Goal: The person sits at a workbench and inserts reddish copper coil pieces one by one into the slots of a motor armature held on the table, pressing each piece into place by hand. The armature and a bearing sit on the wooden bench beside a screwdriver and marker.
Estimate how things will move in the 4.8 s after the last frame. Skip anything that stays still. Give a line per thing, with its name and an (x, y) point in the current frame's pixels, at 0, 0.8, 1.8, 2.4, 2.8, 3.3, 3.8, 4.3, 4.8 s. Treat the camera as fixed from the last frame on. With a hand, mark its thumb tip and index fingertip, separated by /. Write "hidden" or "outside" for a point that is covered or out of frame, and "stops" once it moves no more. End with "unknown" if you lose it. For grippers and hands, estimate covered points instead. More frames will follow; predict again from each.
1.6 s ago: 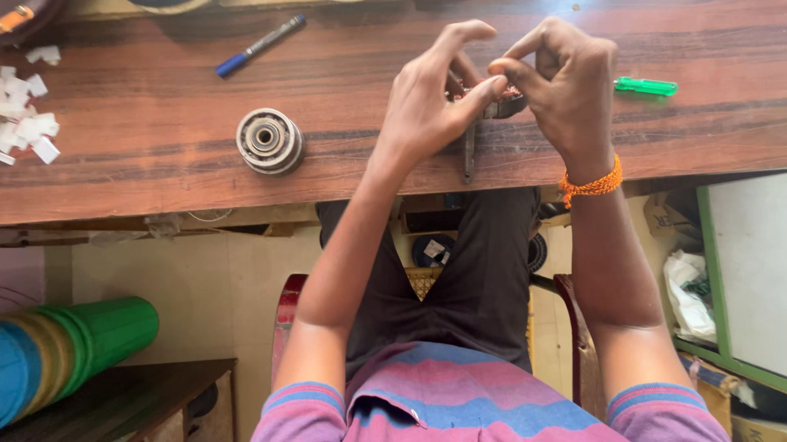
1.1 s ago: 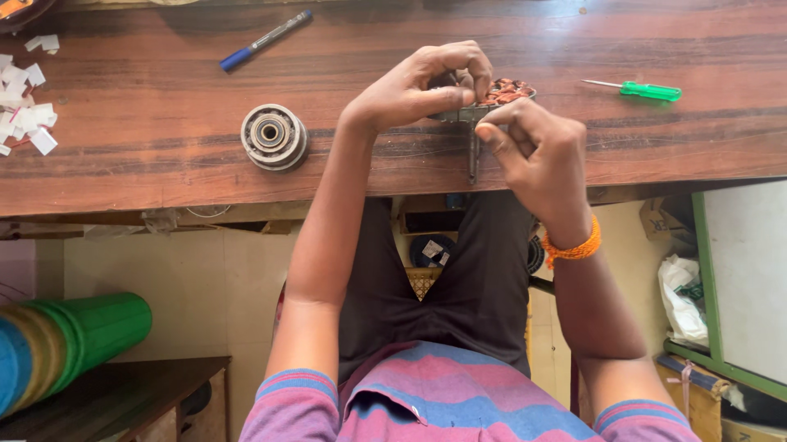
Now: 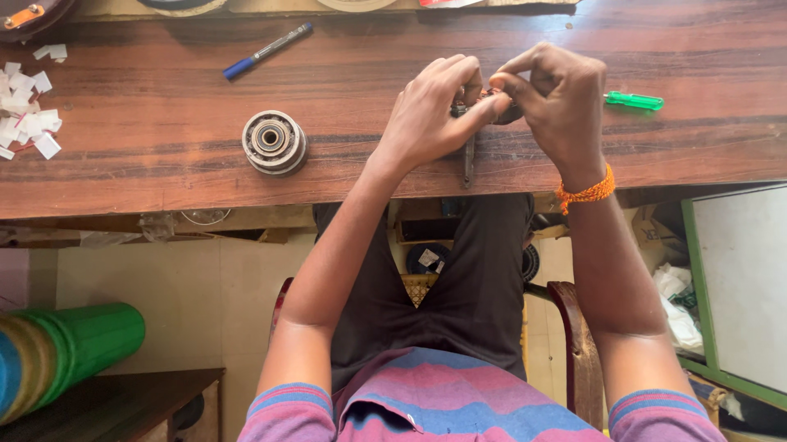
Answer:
left hand: (501, 107)/(468, 95) (483, 128)/(471, 98) (498, 89)/(481, 73) (469, 109)/(472, 99) (494, 127)/(471, 96) (502, 100)/(469, 91) (462, 104)/(469, 102) (495, 131)/(476, 96) (502, 126)/(470, 100)
right hand: (494, 74)/(507, 70) (474, 156)/(480, 151) (498, 61)/(505, 58) (470, 142)/(477, 140) (528, 122)/(533, 118) (504, 73)/(507, 71) (478, 123)/(489, 117) (510, 145)/(510, 142) (508, 76)/(513, 75)

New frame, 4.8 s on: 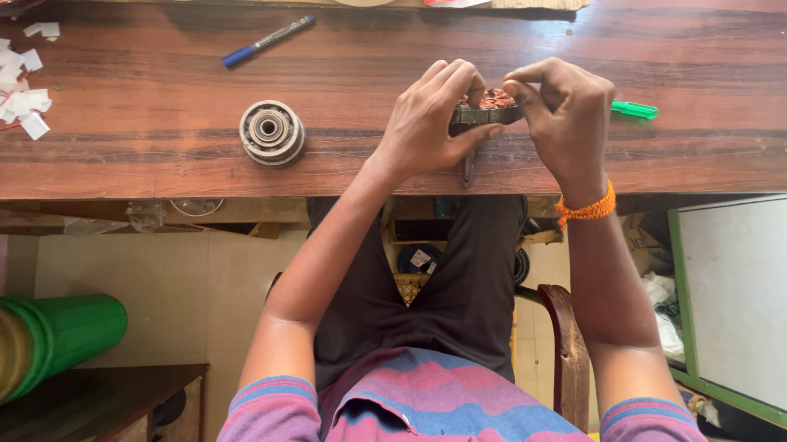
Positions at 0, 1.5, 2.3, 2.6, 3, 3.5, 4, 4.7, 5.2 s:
left hand: (502, 126)/(471, 99) (496, 128)/(480, 97) (474, 99)/(481, 95) (470, 104)/(475, 101) (493, 131)/(476, 94) (496, 129)/(473, 99) (492, 88)/(494, 77) (489, 132)/(474, 99) (491, 129)/(469, 100)
right hand: (510, 77)/(514, 76) (533, 120)/(539, 121) (504, 86)/(510, 88) (473, 135)/(484, 127) (514, 146)/(515, 146) (522, 97)/(523, 95) (505, 56)/(520, 55) (491, 154)/(492, 149) (513, 82)/(514, 80)

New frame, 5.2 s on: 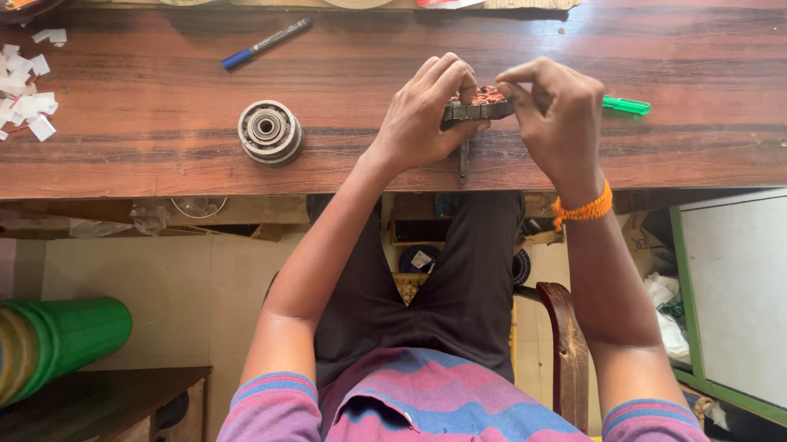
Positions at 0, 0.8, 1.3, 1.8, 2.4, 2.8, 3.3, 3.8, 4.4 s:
left hand: (483, 125)/(462, 97) (463, 100)/(465, 96) (490, 125)/(468, 90) (491, 100)/(463, 87) (453, 103)/(462, 99) (487, 127)/(469, 93) (487, 122)/(462, 95) (460, 96)/(466, 96) (488, 127)/(471, 88)
right hand: (504, 79)/(505, 76) (467, 125)/(473, 120) (515, 124)/(519, 123) (486, 71)/(495, 67) (474, 118)/(483, 117) (493, 143)/(490, 142) (501, 73)/(509, 79) (499, 85)/(506, 85) (508, 134)/(504, 132)

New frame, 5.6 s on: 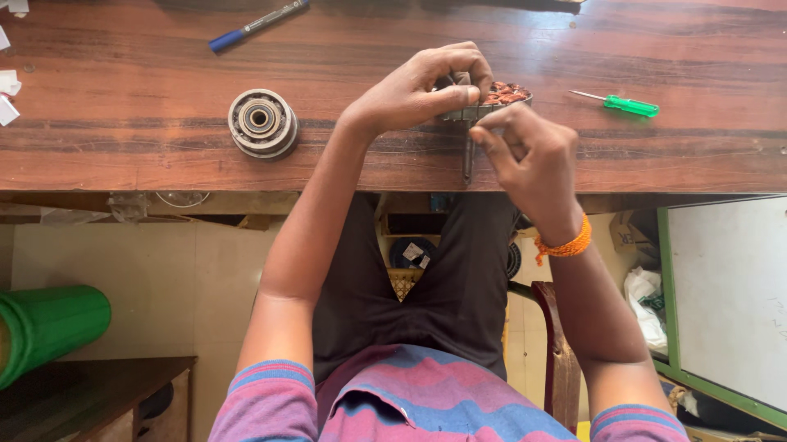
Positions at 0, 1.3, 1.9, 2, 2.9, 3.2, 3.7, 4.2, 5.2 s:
left hand: (474, 98)/(477, 91) (474, 93)/(482, 91) (497, 124)/(492, 91) (498, 122)/(492, 90) (466, 97)/(478, 99) (479, 105)/(483, 91) (495, 123)/(498, 89) (507, 80)/(508, 69) (492, 144)/(515, 121)
right hand: (477, 128)/(485, 128) (495, 89)/(511, 91) (526, 133)/(531, 133) (542, 110)/(547, 117) (493, 97)/(506, 99) (474, 144)/(484, 151) (530, 98)/(535, 100) (507, 58)/(518, 62) (512, 146)/(514, 146)

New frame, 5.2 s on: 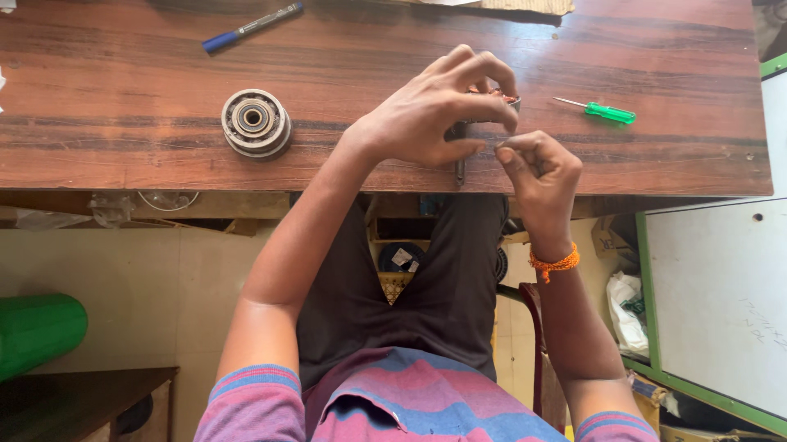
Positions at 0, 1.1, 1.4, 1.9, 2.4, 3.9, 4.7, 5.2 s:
left hand: (482, 145)/(504, 123) (483, 128)/(469, 97) (483, 128)/(465, 100) (494, 92)/(471, 83) (457, 100)/(463, 101) (488, 89)/(491, 81) (431, 100)/(421, 95) (409, 97)/(402, 104)
right hand: (500, 148)/(502, 148) (499, 144)/(498, 137) (524, 110)/(528, 112) (493, 62)/(507, 63) (472, 129)/(482, 134) (497, 65)/(516, 70) (472, 142)/(473, 141) (470, 134)/(472, 129)

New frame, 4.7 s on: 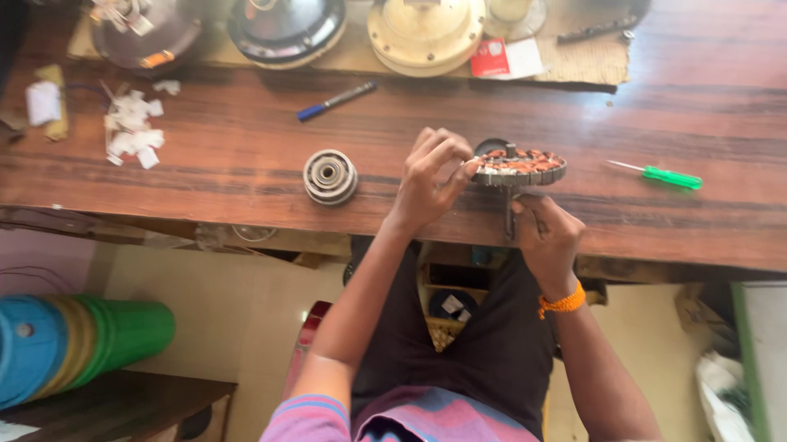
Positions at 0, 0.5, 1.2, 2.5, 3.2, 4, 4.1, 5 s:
motor armature with copper coils and shaft: (518, 168) (508, 168) (497, 186) (510, 165) (508, 166) (507, 169) (506, 167) (512, 171)
left hand: (480, 163)/(470, 158) (460, 159)/(453, 165) (441, 147)/(435, 154) (419, 131)/(423, 141) (412, 135)/(418, 145) (499, 192)/(528, 162) (498, 191)/(521, 157) (510, 192)/(521, 165)
right hand: (520, 200)/(521, 199) (518, 193)/(520, 188) (524, 208)/(527, 217) (530, 188)/(533, 186) (525, 195)/(527, 193) (517, 199)/(518, 193) (517, 200)/(517, 195) (522, 197)/(529, 197)

